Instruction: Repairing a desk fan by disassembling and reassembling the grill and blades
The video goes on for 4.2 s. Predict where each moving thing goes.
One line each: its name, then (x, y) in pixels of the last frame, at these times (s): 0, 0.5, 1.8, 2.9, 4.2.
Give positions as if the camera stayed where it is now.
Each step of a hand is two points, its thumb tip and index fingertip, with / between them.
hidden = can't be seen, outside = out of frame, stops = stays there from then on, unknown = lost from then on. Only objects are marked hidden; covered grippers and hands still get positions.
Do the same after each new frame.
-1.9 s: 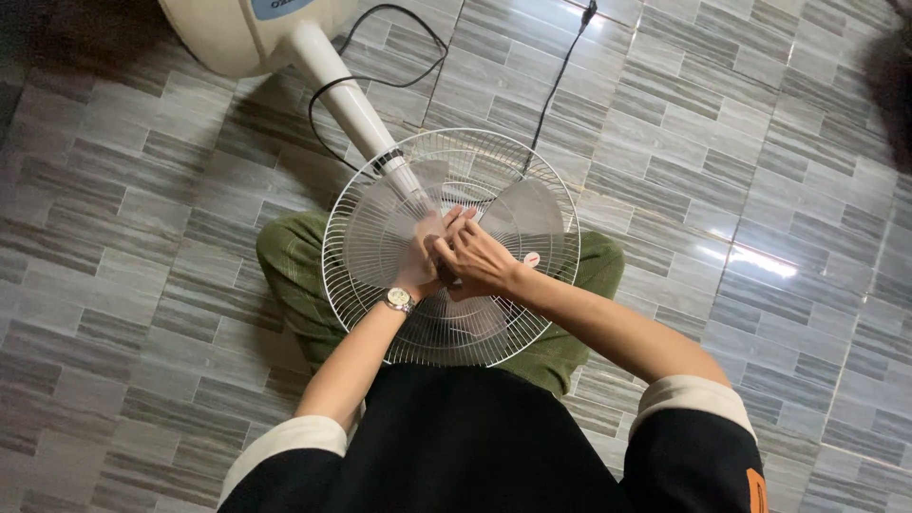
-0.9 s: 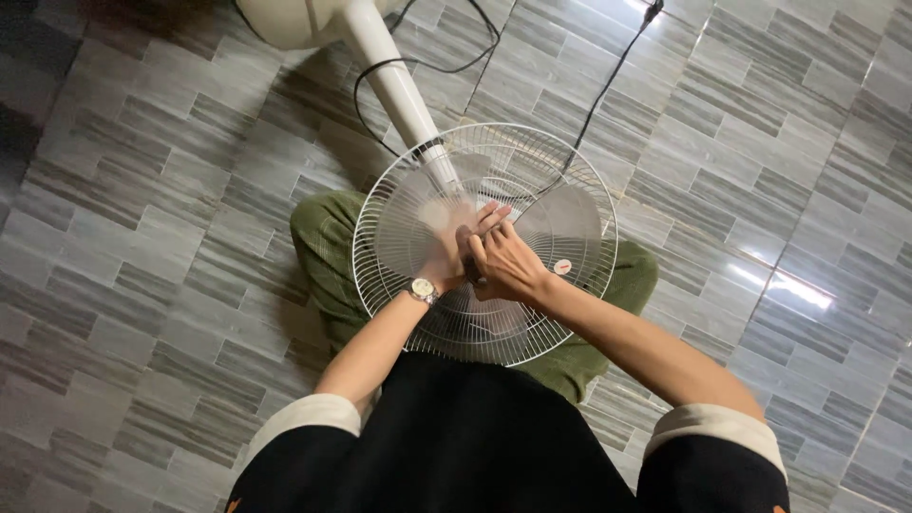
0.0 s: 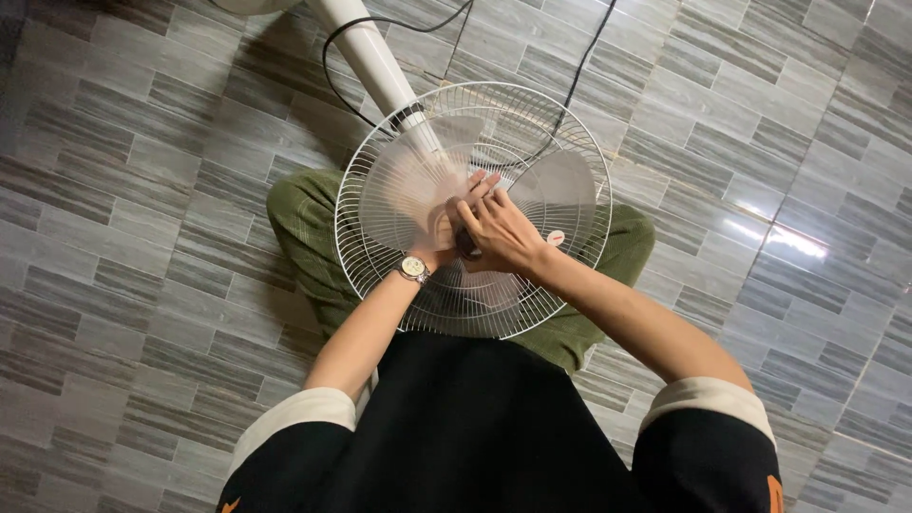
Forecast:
translucent three-blade fan propeller: (465, 228) (468, 240) (467, 251) (474, 249) (504, 251)
cream desk fan with white wire rear grill: (462, 191) (469, 201) (481, 219) (480, 209) (514, 230)
left hand: (487, 219)/(501, 184) (487, 227)/(498, 190) (479, 237)/(496, 210) (467, 208)/(493, 195) (493, 265)/(484, 232)
right hand: (471, 259)/(466, 206) (468, 228)/(469, 218) (473, 239)/(472, 226) (477, 255)/(482, 238) (568, 287)/(574, 281)

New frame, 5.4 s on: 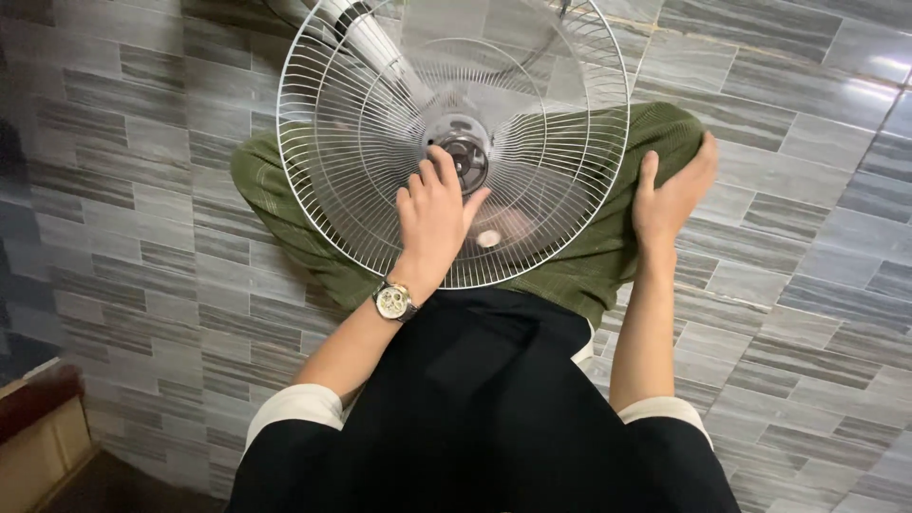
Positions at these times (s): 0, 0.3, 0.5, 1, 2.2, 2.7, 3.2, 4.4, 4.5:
translucent three-blade fan propeller: (460, 162) (461, 162) (459, 158) (459, 161) (456, 172) (457, 176) (462, 193) (463, 210) (462, 207)
left hand: (490, 190)/(432, 148) (483, 191)/(435, 152) (465, 192)/(472, 133) (457, 195)/(476, 187) (441, 167)/(429, 160) (436, 172)/(424, 158) (446, 210)/(430, 211) (451, 219)/(444, 210) (449, 217)/(446, 208)
right hand: (648, 152)/(704, 132) (644, 153)/(702, 131) (645, 155)/(703, 133) (643, 158)/(698, 137) (643, 160)/(699, 139) (655, 163)/(713, 140) (674, 160)/(733, 135) (684, 159)/(741, 135) (683, 159)/(739, 136)

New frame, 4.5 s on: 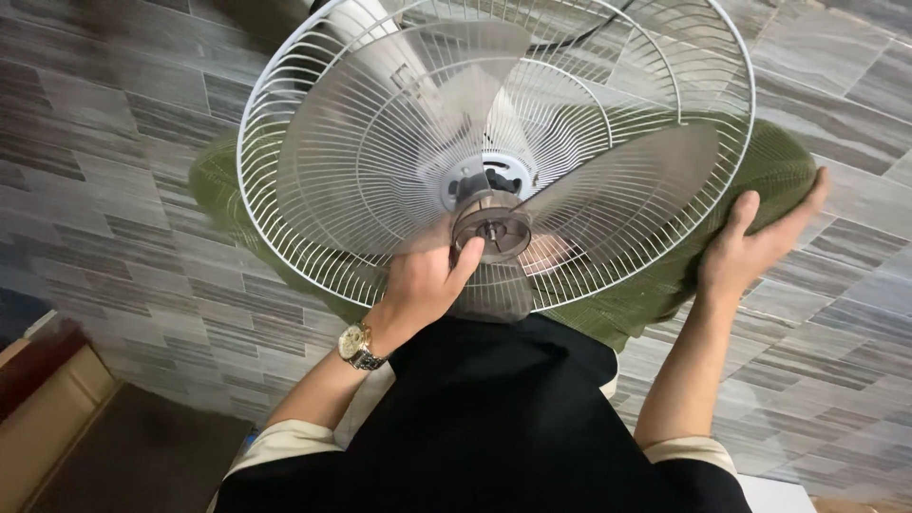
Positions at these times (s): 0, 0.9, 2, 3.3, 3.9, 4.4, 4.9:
translucent three-blade fan propeller: (490, 228) (498, 180) (499, 182) stops
left hand: (476, 241)/(471, 224) (494, 203)/(475, 196) (493, 197)/(455, 178) (504, 203)/(453, 194) (521, 204)/(497, 221) (503, 217)/(463, 208) (507, 208)/(457, 212)
right hand: (749, 190)/(822, 173) (743, 175)/(812, 159) (739, 178)/(808, 161) (735, 175)/(806, 158) (739, 175)/(811, 160) stops

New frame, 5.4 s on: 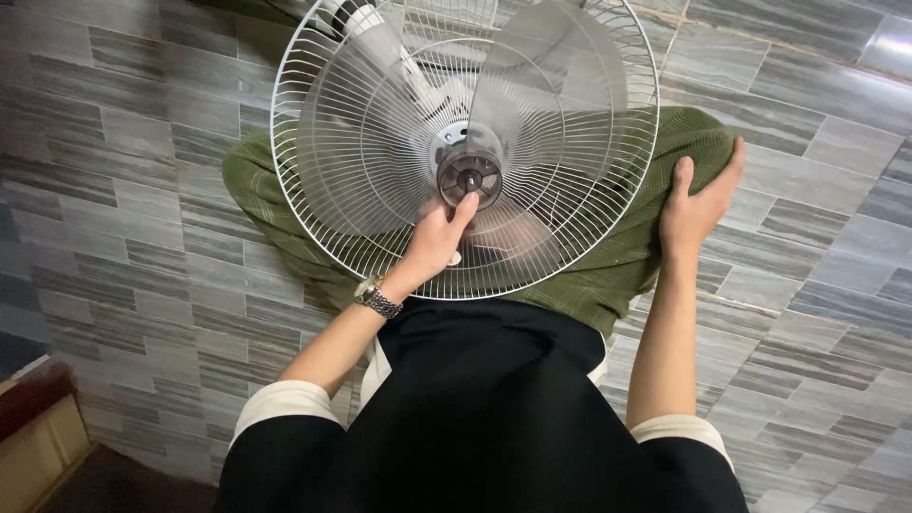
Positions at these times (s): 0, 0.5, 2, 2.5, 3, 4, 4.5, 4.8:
translucent three-blade fan propeller: (469, 178) (469, 178) (468, 169) (465, 178) (494, 186) stops
cream desk fan with white wire rear grill: (459, 138) (459, 138) (459, 138) (459, 138) (512, 81) (483, 118) (480, 129) (484, 139)
left hand: (482, 187)/(476, 197) (493, 230)/(485, 215) (477, 196)/(477, 146) (455, 178)/(457, 145) (349, 98)/(321, 70) (285, 69)/(275, 58) (279, 75)/(275, 65) (260, 78)/(278, 74)
right hand: (681, 157)/(739, 138) (679, 157)/(737, 138) (677, 153)/(734, 134) (648, 154)/(696, 140) (636, 149)/(672, 115) (646, 104)/(658, 93) stops

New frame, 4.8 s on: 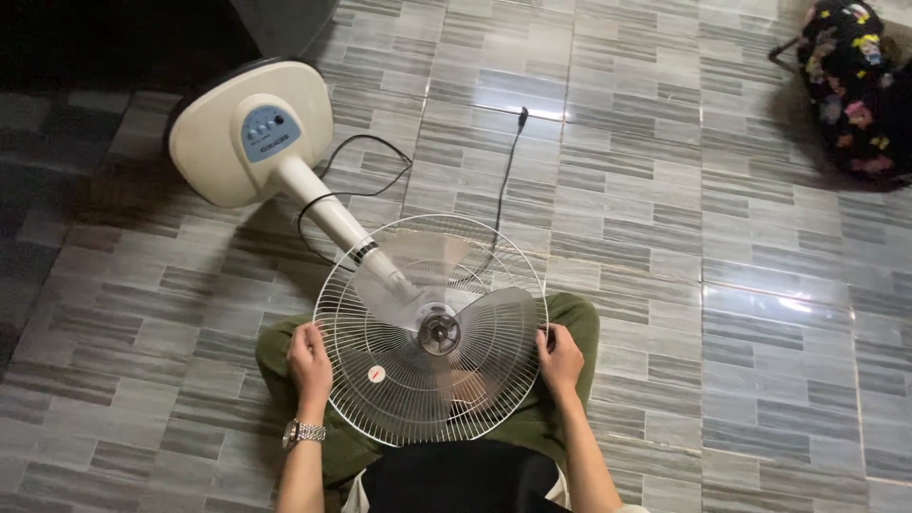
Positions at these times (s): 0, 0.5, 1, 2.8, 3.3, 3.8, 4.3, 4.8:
cream desk fan with white wire rear grill: (428, 316) (428, 333) (427, 331) (402, 330) (411, 338) (402, 346) (416, 349) (420, 349)
left hand: (312, 326)/(320, 328) (320, 344)/(330, 345) (335, 339)/(339, 341) (272, 348)/(279, 350) unknown
right hand: (538, 333)/(543, 327) (548, 335)/(554, 328) (566, 324)/(571, 316) (513, 354)/(519, 349) (503, 363)/(511, 360) (504, 372)/(508, 370) (521, 374)/(528, 370) (530, 373)/(536, 372)

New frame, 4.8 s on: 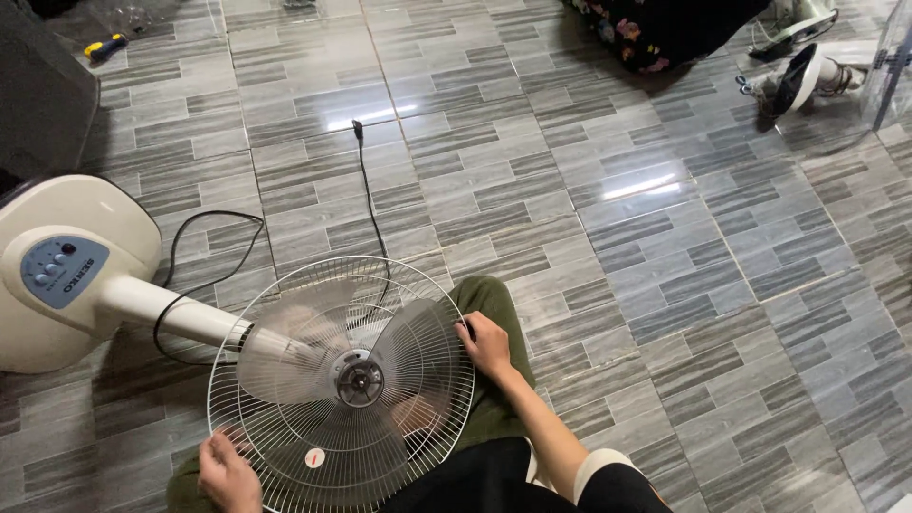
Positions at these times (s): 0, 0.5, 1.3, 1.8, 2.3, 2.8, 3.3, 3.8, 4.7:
cream desk fan with white wire rear grill: (341, 373) (342, 374) (340, 377) (334, 395) (342, 401) (353, 410) (340, 428) (333, 415) (334, 315)
red-handled pliers: hidden hidden hidden hidden hidden (551, 124) (557, 127) (537, 158) (412, 371)
left hand: (217, 436)/(225, 434) (219, 435)/(231, 439) (214, 439)/(225, 437) (210, 462)/(223, 458) (215, 466)/(232, 461) (215, 467)/(236, 479) (189, 481)/(205, 491) (192, 468)/(207, 477) (390, 381)/(415, 375)
right hand: (459, 328)/(464, 323) (460, 327)/(463, 323) (471, 282)/(472, 278) (524, 74)/(535, 72) (498, 123)/(510, 103) (545, 155)/(555, 132) (546, 164)/(549, 148) (532, 177)/(553, 160) (433, 387)/(419, 392)

